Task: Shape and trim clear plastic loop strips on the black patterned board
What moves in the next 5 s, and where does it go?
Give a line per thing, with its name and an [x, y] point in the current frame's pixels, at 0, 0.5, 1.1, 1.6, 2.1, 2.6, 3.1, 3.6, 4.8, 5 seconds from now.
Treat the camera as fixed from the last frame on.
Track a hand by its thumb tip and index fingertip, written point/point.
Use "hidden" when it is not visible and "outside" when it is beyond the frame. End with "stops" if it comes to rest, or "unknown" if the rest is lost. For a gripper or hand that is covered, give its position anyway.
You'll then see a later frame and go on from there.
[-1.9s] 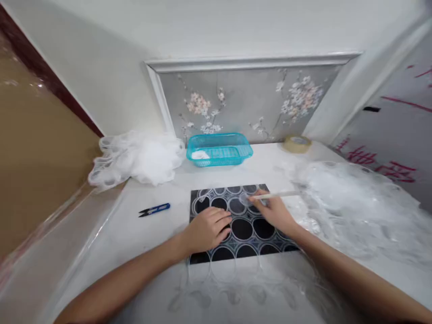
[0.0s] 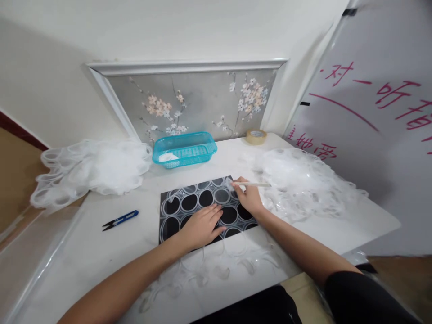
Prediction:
white craft knife: [252, 184] [234, 195] [239, 199] [264, 176] [248, 190] [247, 191] [246, 200] [317, 156] [247, 183] [247, 184]
left hand: [227, 228]/[224, 212] [227, 228]/[224, 212] [227, 228]/[225, 212] [226, 227]/[224, 214] [242, 223]/[238, 205] [241, 223]/[238, 207] [241, 224]/[239, 207] [237, 217]/[239, 205] [171, 159]/[168, 157] [172, 157]/[170, 155]
right hand: [233, 185]/[231, 189] [224, 199]/[224, 201] [224, 202]/[220, 202] [247, 174]/[245, 179] [239, 193]/[236, 193] [239, 194]/[237, 195] [243, 192]/[239, 192] [281, 168]/[282, 174] [229, 196]/[229, 201] [230, 195]/[230, 200]

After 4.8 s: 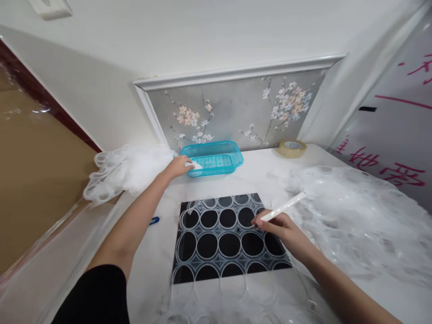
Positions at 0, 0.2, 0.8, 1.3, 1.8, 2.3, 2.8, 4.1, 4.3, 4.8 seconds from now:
white craft knife: [281, 209] [281, 211] [278, 199] [268, 193] [234, 203] [200, 213] [205, 214] [265, 185] [237, 198] [237, 211]
left hand: [194, 166]/[192, 164] [196, 164]/[194, 162] [195, 200]/[192, 194] [195, 208]/[194, 203] [191, 194]/[190, 188] [198, 255]/[197, 241] [198, 255]/[195, 240] [197, 252]/[196, 238] [201, 255]/[202, 237] [206, 264]/[209, 241]
right hand: [257, 222]/[256, 226] [257, 221]/[257, 225] [258, 205]/[257, 207] [257, 202]/[261, 204] unknown

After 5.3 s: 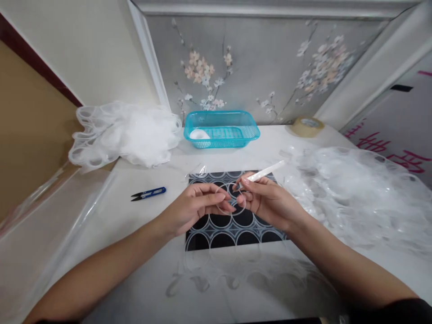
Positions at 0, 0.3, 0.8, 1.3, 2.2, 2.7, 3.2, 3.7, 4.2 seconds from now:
white craft knife: [265, 172] [284, 167] [283, 172] [258, 176] [240, 197] [275, 164] [321, 147] [291, 164] [263, 178]
clear plastic sheet with oval cutouts: [235, 231] [235, 231] [235, 231] [235, 231] [235, 231] [244, 227] [255, 230] [245, 227] [240, 222]
thin clear plastic loop: [233, 200] [246, 193] [243, 196] hidden hidden hidden hidden hidden hidden
left hand: [224, 196]/[229, 196] [229, 182]/[238, 191] [227, 188]/[235, 198] [229, 222]/[225, 205] [232, 225]/[224, 208] [231, 223]/[225, 212] [229, 259]/[216, 264] [243, 197]/[239, 197] [231, 198]/[229, 180]
right hand: [243, 181]/[242, 183] [263, 173]/[261, 176] [265, 178]/[262, 182] [229, 181]/[225, 181] [220, 200]/[214, 202] [250, 163]/[243, 163] [282, 147]/[278, 149] [293, 159]/[291, 160] [240, 187]/[237, 186]

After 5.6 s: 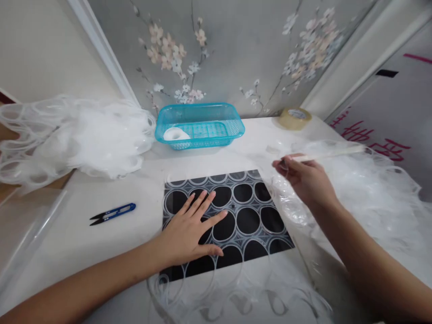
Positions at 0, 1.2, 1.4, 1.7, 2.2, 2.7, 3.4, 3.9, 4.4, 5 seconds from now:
white craft knife: [323, 155] [274, 192] [266, 229] [292, 190] [324, 171] [328, 178] [391, 186] [399, 207] [356, 200] [329, 219]
bunch of translucent plastic loops: hidden [257, 192] [247, 192] [262, 189] [291, 183] [311, 216] [294, 209] [306, 223] [300, 231] [289, 240]
left hand: [222, 256]/[228, 212] [245, 244]/[245, 207] [245, 244]/[244, 207] [244, 241]/[246, 207] [248, 233]/[249, 205] [290, 201]/[300, 191] [262, 197]/[270, 204] [274, 233]/[287, 236] [274, 237]/[298, 229] [263, 226]/[280, 235]
right hand: [284, 156]/[283, 160] [245, 199]/[239, 198] [245, 208]/[234, 202] [265, 176]/[256, 175] [297, 169]/[290, 170] [308, 186]/[306, 196] [362, 208]/[362, 221] [379, 201]/[389, 206] [350, 208]/[354, 218] [314, 220]/[317, 229]

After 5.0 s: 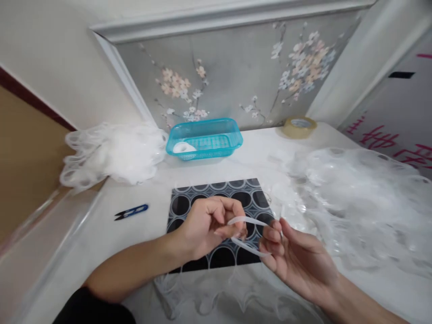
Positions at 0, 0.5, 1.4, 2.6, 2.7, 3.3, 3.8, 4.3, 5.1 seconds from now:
white craft knife: [281, 219] [229, 248] [200, 226] stops
blue thread snips: [132, 212] [132, 212] [130, 217] [194, 257] [195, 256] [196, 276] [184, 275] [171, 281] [169, 284]
bunch of translucent plastic loops: [250, 236] [192, 282] [163, 259] [153, 285] [154, 286] [151, 297] [146, 302] [152, 301] [151, 299]
left hand: [229, 222]/[239, 229] [196, 264]/[200, 271] [159, 249]/[162, 257] [144, 271]/[145, 286] [141, 274]/[143, 289] [135, 297]/[144, 304] [134, 299]/[148, 307] [140, 299]/[155, 302] [140, 298]/[155, 301]
right hand: [279, 222]/[278, 229] [217, 253]/[211, 261] [126, 229]/[133, 209] [156, 289]/[164, 301] [158, 285]/[163, 298] [158, 301]/[169, 317] [153, 294]/[155, 302] [158, 291]/[147, 288] [162, 295]/[147, 292]

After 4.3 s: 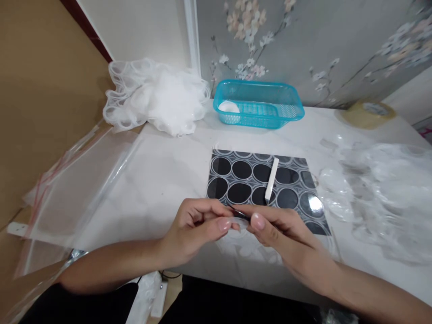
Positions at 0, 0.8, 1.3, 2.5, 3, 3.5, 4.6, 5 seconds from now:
blue thread snips: [243, 215] [240, 217] [240, 218] hidden [228, 176] [233, 203] [222, 201] [223, 201]
bunch of translucent plastic loops: [238, 224] [236, 222] [235, 222] [213, 207] [204, 209] [209, 208] [216, 211] [217, 211]
left hand: [229, 220]/[236, 226] [230, 219]/[235, 226] [230, 218]/[236, 225] [201, 195]/[215, 212] [190, 199]/[191, 217] [200, 208]/[203, 215] [214, 201]/[210, 225] [217, 200]/[207, 224]
right hand: [250, 216]/[225, 214] [249, 221]/[228, 217] [245, 219]/[236, 238] unknown

